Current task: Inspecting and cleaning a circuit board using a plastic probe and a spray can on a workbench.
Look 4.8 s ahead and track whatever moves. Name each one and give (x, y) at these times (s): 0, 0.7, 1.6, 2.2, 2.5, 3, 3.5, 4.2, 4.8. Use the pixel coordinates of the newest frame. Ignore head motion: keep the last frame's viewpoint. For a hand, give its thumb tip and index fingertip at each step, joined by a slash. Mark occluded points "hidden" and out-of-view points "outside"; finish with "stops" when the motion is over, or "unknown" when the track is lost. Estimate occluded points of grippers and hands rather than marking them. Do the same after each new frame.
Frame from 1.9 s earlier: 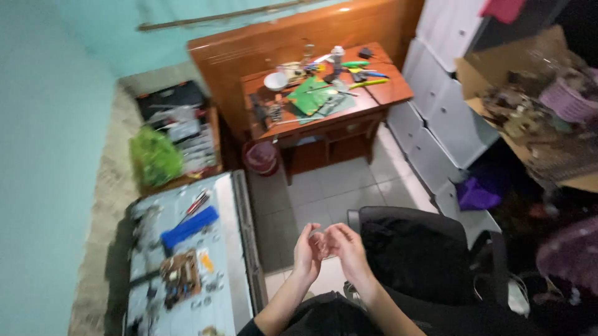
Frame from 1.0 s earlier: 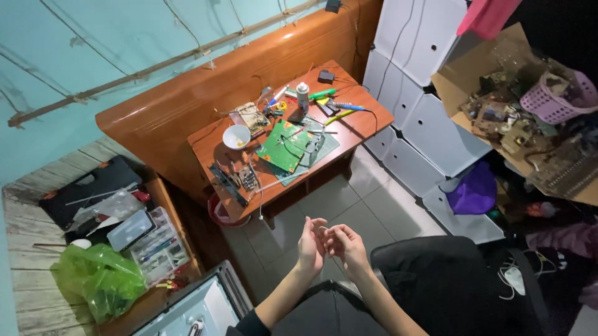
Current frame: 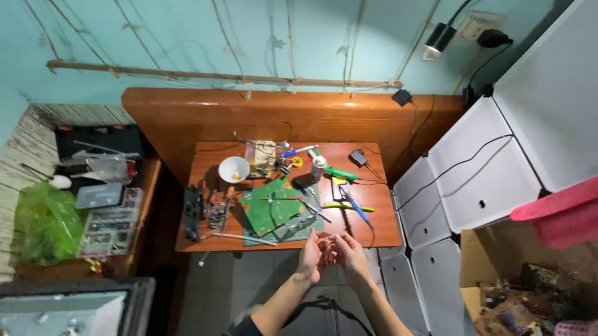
left hand: (312, 229)/(328, 235) (324, 240)/(335, 245) (281, 295)/(294, 294) (273, 300)/(284, 300) (270, 286)/(282, 285) (285, 315)/(296, 317) (283, 283)/(293, 281) (292, 278)/(295, 278) outside
right hand: (335, 237)/(329, 242) (345, 243)/(341, 247) (313, 299)/(303, 304) (300, 302)/(294, 308) (296, 288)/(290, 292) (312, 319)/(307, 324) (303, 284)/(299, 287) (309, 281)/(302, 282) outside

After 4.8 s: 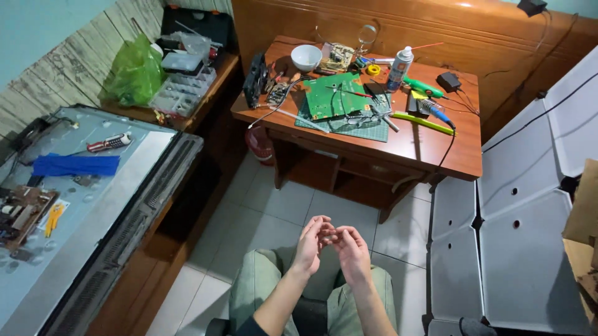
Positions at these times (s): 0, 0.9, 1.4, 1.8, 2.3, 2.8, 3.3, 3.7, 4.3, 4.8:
black-framed eyeglasses: (356, 119) (356, 119) (356, 119) (356, 119) (356, 119) (356, 119) (356, 119) (361, 117) (358, 104) (361, 113)
left hand: (320, 218)/(329, 221) (317, 165)/(325, 167) (316, 170)/(323, 173) (334, 141)/(340, 143) (327, 129)/(333, 130) (350, 113)/(354, 112) (345, 106)/(346, 104) (342, 112)/(342, 110) (339, 95)/(339, 95) (342, 104)/(342, 101)
right hand: (345, 231)/(337, 231) (344, 178)/(338, 178) (337, 180)/(331, 181) (353, 143)/(347, 142) (344, 135)/(338, 134) (361, 113)/(356, 114) (356, 99)/(354, 97) (348, 104)/(350, 98) (343, 92)/(349, 89) (343, 113)/(350, 106)

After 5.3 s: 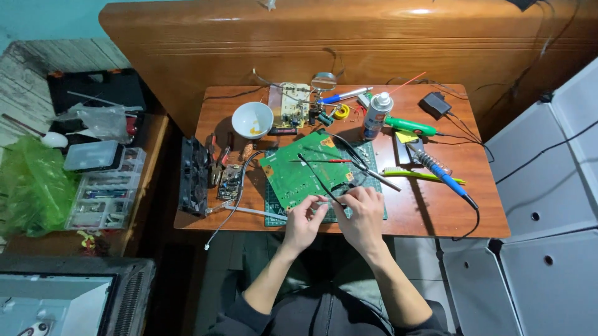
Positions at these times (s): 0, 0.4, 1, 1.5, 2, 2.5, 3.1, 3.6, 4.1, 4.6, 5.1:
black-framed eyeglasses: (349, 181) (351, 188) (291, 158) (256, 90) (267, 97) (266, 82) (269, 92) stops
left hand: (326, 207)/(328, 202) (329, 209)/(334, 201) (268, 201)/(271, 192) (247, 164)/(250, 157) (259, 162)/(268, 155) (255, 160)/(266, 154) (260, 164)/(269, 158) (303, 207)/(304, 204) (299, 197)/(283, 172) (302, 202)/(294, 176) (312, 199)/(300, 180)
right hand: (336, 202)/(337, 203) (338, 205)/(338, 208) (274, 192)/(277, 194) (247, 133)/(252, 135) (268, 113)/(269, 111) (267, 102)/(269, 101) (258, 116)/(256, 107) (313, 202)/(312, 197) (341, 176)/(348, 165) (351, 188)/(357, 181) (345, 180)/(351, 172)

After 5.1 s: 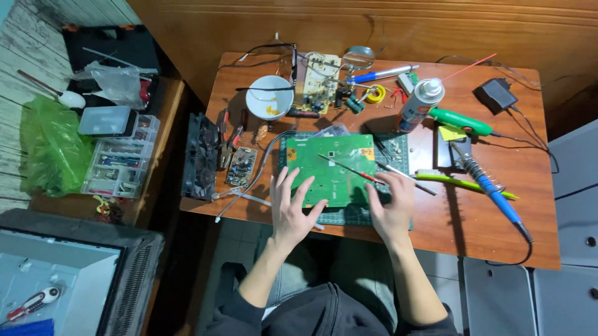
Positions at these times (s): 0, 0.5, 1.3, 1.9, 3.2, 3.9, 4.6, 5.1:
large green circuit board: (331, 171) (331, 171) (323, 166) (320, 163) (329, 169) (328, 168) (323, 173) (320, 180)
thin red-handled probe: (353, 171) (348, 170) (345, 167) (347, 169) (390, 171) (378, 165) (375, 164) (369, 178)
left hand: (326, 200)/(314, 178) (338, 196)/(335, 175) (332, 199)/(338, 170) (342, 195)/(337, 170) (356, 187)/(357, 165) (340, 172)/(329, 139) (336, 172)/(324, 137) (335, 178)/(331, 148)
right hand: (367, 183)/(376, 175) (355, 177)/(353, 174) (360, 173)/(366, 177) (365, 184)/(372, 186) (393, 187)/(390, 171) (381, 182)/(378, 171) (379, 188)/(377, 177) (374, 192)/(374, 182)

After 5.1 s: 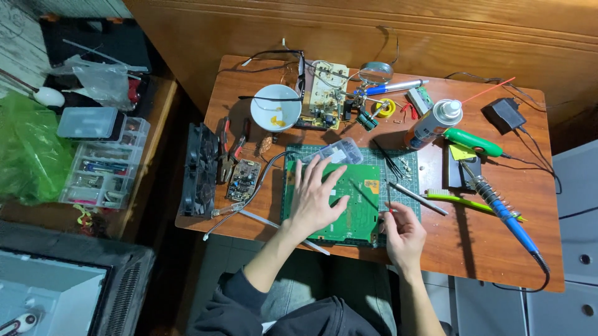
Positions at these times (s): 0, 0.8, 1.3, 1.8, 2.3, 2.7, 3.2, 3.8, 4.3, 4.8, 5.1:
thin red-handled probe: (389, 203) (385, 207) (386, 202) (378, 205) (374, 207) (376, 211) (375, 210) (377, 210) (378, 207) (374, 208) (400, 211)
left hand: (347, 198)/(345, 167) (348, 196)/(347, 171) (357, 200)/(342, 169) (362, 207)/(346, 170) (360, 207)/(348, 173) (359, 207)/(344, 177) (358, 208)/(343, 178) (359, 208)/(343, 176) (359, 208)/(343, 175) (359, 208)/(348, 171) (361, 207)/(358, 170)
right hand: (387, 213)/(388, 202) (385, 214)/(382, 207) (396, 211)/(387, 203) (386, 218)/(381, 208) (383, 217)/(375, 207) (387, 224)/(379, 214) (386, 226)/(377, 215) (388, 224)/(377, 212) (390, 223)/(381, 210) (385, 223)/(377, 211) (402, 221)/(399, 211)

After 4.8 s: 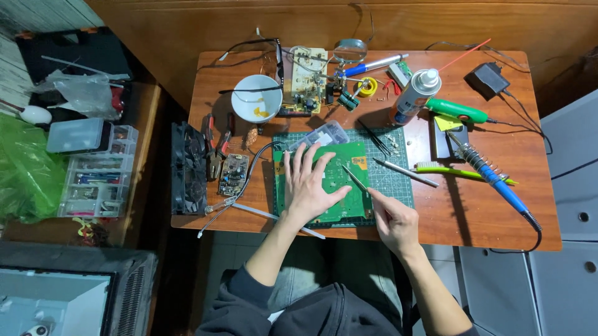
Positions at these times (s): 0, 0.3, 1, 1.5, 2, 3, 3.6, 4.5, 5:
thin red-handled probe: (364, 188) (391, 189) (376, 191) (371, 185) stops
spray can with red straw: (415, 97) (415, 97) (415, 97) (415, 97) (415, 97) (415, 97) (415, 97) (430, 108) (413, 212)
left hand: (349, 190)/(334, 154) (350, 188)/(343, 152) (354, 187)/(352, 179) (354, 188)/(348, 180) (354, 189)/(345, 186) (338, 182)/(343, 160) (335, 180)/(340, 159) (336, 178)/(336, 158) (313, 164)/(322, 153)
right hand: (376, 202)/(367, 191) (394, 198)/(389, 189) (374, 192)/(374, 185) (365, 190)/(367, 177) (357, 191)/(362, 181) (349, 195)/(350, 184) (348, 190)/(352, 176) (412, 111)/(460, 89) (433, 216)/(441, 178)

